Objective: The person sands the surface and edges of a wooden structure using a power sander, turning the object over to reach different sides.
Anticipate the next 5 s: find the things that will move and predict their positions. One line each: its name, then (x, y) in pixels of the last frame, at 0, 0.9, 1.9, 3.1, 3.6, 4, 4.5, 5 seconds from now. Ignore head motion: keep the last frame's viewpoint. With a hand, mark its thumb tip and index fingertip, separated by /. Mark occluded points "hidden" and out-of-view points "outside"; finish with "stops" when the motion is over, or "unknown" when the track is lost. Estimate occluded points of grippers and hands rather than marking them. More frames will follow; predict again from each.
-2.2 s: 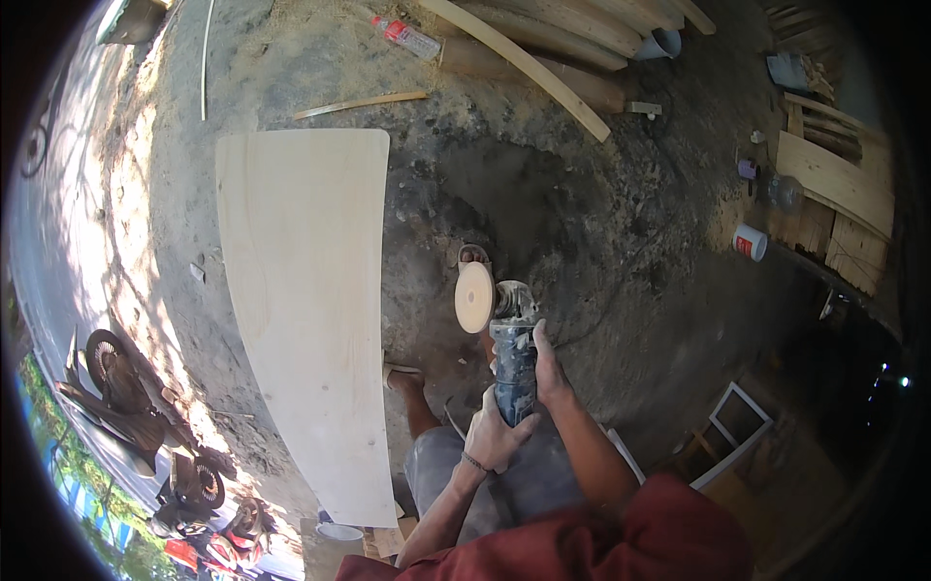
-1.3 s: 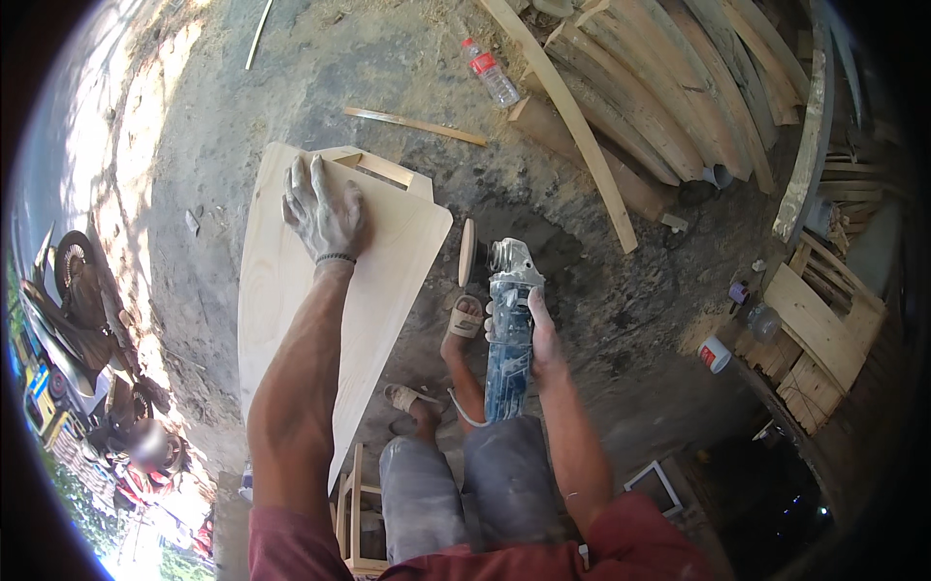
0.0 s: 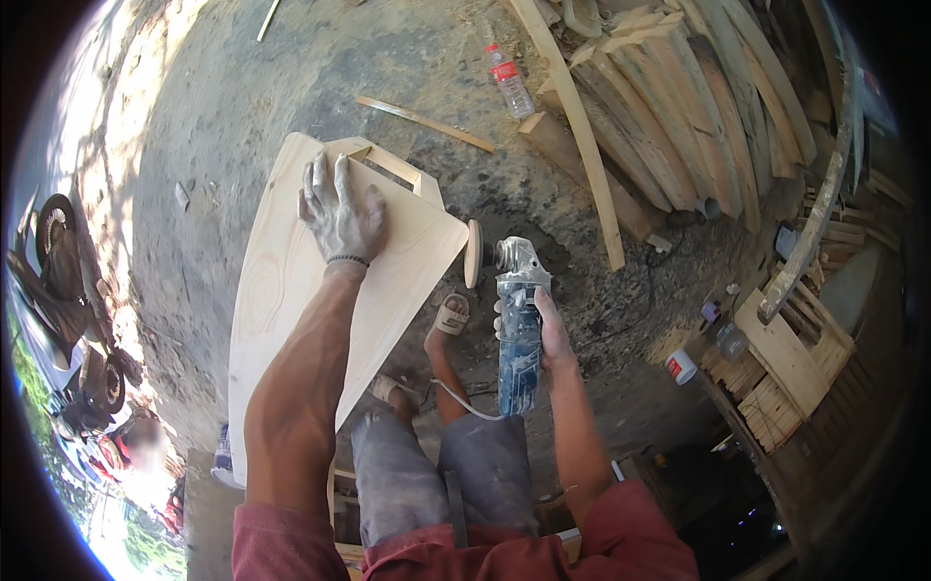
blue corded angle grinder with sanding disc: (519, 320) (555, 228) (522, 322) (507, 335) (552, 288) (562, 333) (530, 402) (543, 393)
left hand: (371, 192)/(341, 158) (375, 192)/(344, 157) (375, 191)/(346, 156) (368, 192)/(341, 155) (373, 195)/(343, 160) (372, 186)/(342, 152) (384, 189)/(347, 156) (406, 399)/(434, 388)
right hand: (543, 286)/(507, 288) (541, 205)/(520, 177) (539, 281)/(511, 290) (532, 291)/(493, 299) (543, 246)/(536, 238) (586, 301)/(549, 294) (567, 379)/(517, 374) (580, 367)/(525, 358)

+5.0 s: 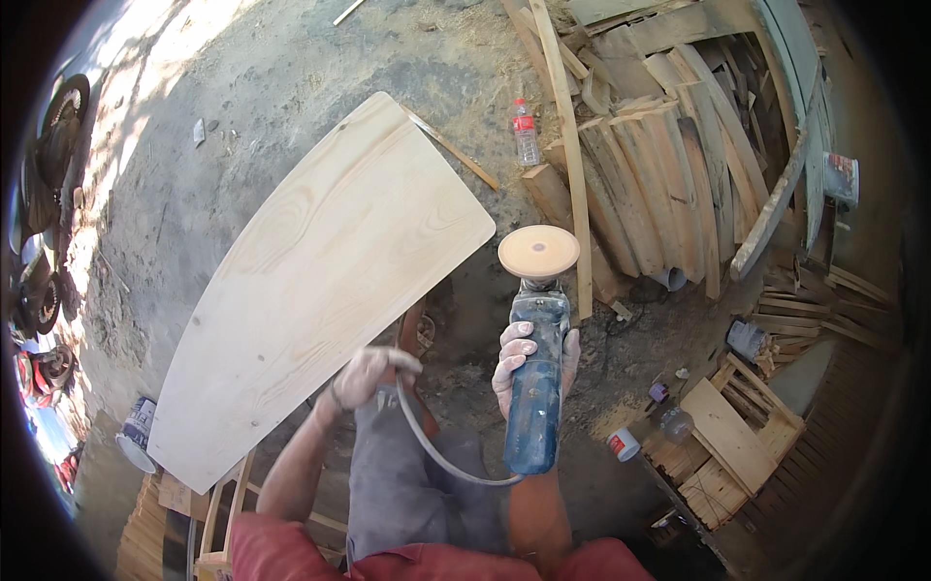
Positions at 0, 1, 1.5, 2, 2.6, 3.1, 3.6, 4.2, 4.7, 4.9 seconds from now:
blue corded angle grinder with sanding disc: (537, 356) (508, 95) (496, 93) (488, 89) (446, 41) (406, 31) (345, 63) (411, 19) (451, 29) (474, 50)
left hand: (389, 356)/(414, 360) (340, 239)/(306, 229) (349, 245)/(312, 238) (352, 241)/(315, 232) (352, 230)/(315, 220) (357, 226)/(318, 216) (357, 223)/(318, 218) stops
right hand: (574, 332)/(526, 314) (477, 63)/(477, 75) (462, 68)/(465, 86) (456, 67)/(458, 92) (402, 45)/(411, 53) (358, 51)/(379, 54) (295, 100)/(329, 90) (354, 53)/(385, 47) (393, 41)/(422, 50) (418, 43)/(444, 70)

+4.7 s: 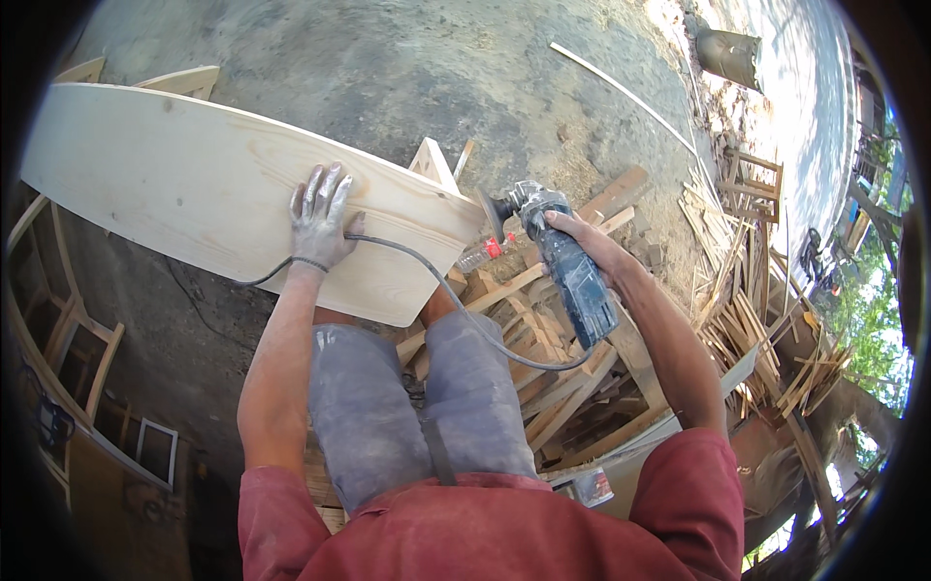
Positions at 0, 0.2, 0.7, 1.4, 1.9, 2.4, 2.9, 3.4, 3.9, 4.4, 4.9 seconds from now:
blue corded angle grinder with sanding disc: (564, 257) (548, 280) (511, 313) (590, 306) (600, 152) outside hidden hidden hidden hidden hidden
left hand: (357, 216)/(346, 179) (355, 216)/(343, 179) (344, 215)/(335, 178) (358, 210)/(343, 176) (332, 187)/(296, 176) (356, 205)/(320, 193) (289, 253)/(283, 257) (42, 193)/(48, 207) unknown
right hand: (546, 215)/(541, 221) (546, 231)/(525, 252) (526, 275)/(497, 289) (595, 279)/(579, 278) (600, 130)/(577, 147) outside unknown

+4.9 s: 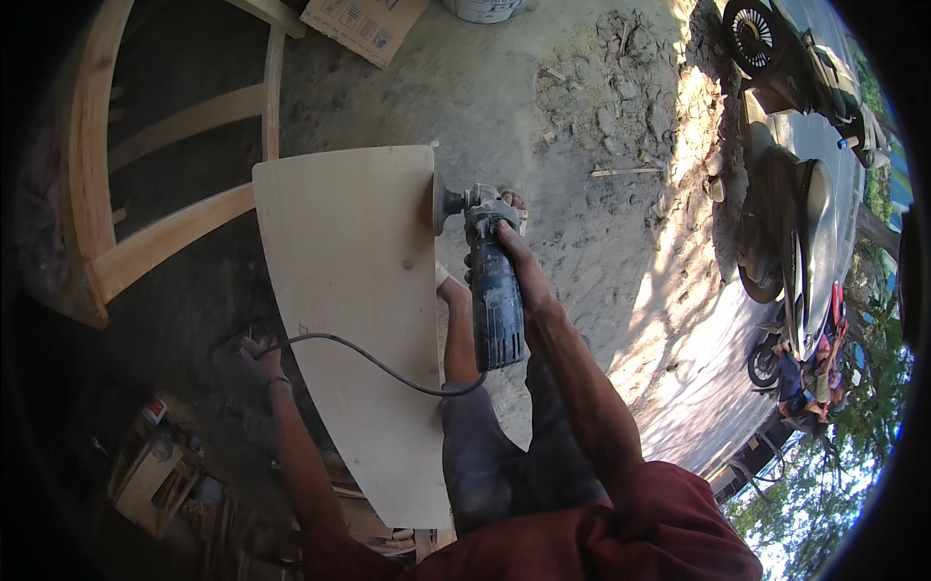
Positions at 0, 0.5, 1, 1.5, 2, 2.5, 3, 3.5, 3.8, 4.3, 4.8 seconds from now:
blue corded angle grinder with sanding disc: (495, 273) (503, 338) (515, 228) (543, 170) (534, 116) (501, 92) (412, 82) (313, 65) (270, 69) (234, 92) (225, 107)
left hand: (246, 340)/(244, 333) (272, 272)/(262, 264) (304, 259)/(286, 263) (306, 260)/(284, 264) (311, 258)/(285, 263) (313, 254)/(285, 261) (324, 246)/(292, 253) (324, 240)/(290, 248) (315, 241)/(286, 254) (305, 239)/(285, 258) (306, 241)/(286, 259)
right hand: (505, 222)/(472, 238) (507, 294)/(482, 314) (519, 180)/(489, 205) (515, 129)/(514, 158) (489, 91)/(502, 114) (454, 80)/(475, 98) (361, 78)/(389, 101) (275, 77)/(307, 90) (243, 94)/(277, 87) (223, 126)/(246, 118) (223, 143)/(240, 133)

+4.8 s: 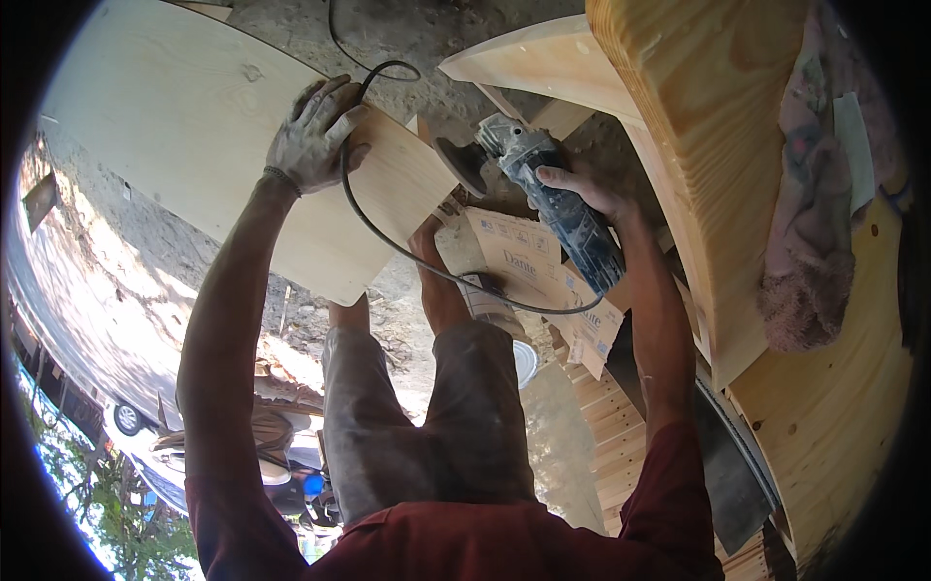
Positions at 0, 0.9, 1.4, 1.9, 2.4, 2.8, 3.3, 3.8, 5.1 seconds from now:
blue corded angle grinder with sanding disc: (559, 200) (489, 317) (575, 414) (477, 307) (399, 323) (398, 313) (494, 224) (409, 305) (508, 295)
left hand: (362, 140)/(363, 106) (362, 139)/(367, 104) (473, 258)/(510, 240) (302, 224)/(267, 182) (318, 227)/(280, 176) unknown
right hand: (537, 172)/(533, 156) (505, 294)/(484, 284) (600, 439)/(583, 383) (466, 342)/(501, 290) (410, 348)/(412, 306) (408, 340)/(415, 295) (473, 264)/(523, 208) (415, 334)/(425, 283) (494, 313)/(524, 258)

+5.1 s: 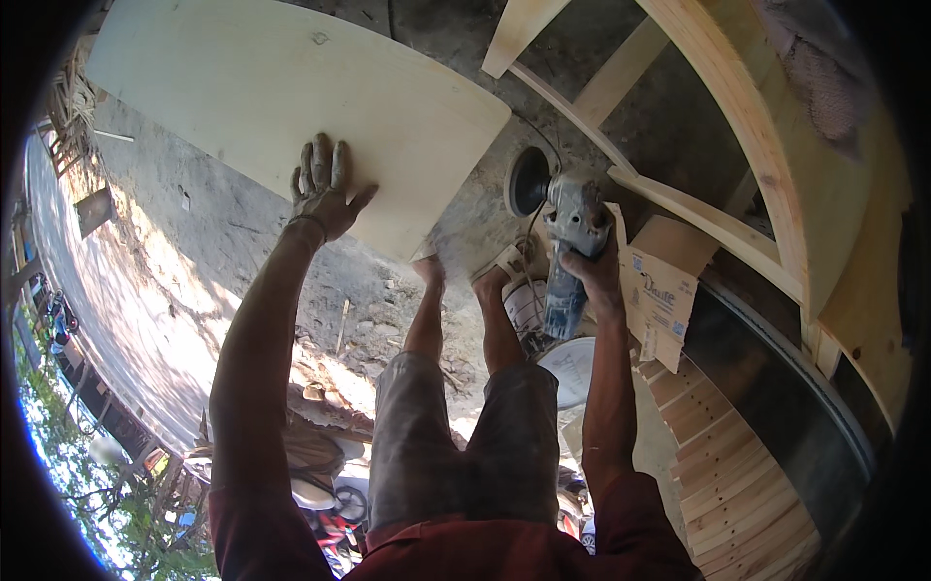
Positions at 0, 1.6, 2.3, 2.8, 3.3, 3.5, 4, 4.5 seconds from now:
blue corded angle grinder with sanding disc: (572, 240) (609, 388) (602, 421) (495, 251) (457, 200) (457, 187) (427, 131) (327, 65)
left hand: (371, 189)/(336, 141) (533, 236)/(511, 245) (571, 128)/(578, 142) (232, 65)/(239, 71) (232, 85)/(231, 85) (233, 86)/(228, 84) (232, 84)/(227, 81) (219, 24)/(221, 15)
right hand: (560, 257)/(583, 203) (581, 409)/(642, 388) (615, 437)/(623, 405) (490, 235)/(542, 239) (480, 166)/(525, 200) (477, 149)/(528, 190) (419, 93)/(507, 120) (317, 41)/(398, 41)

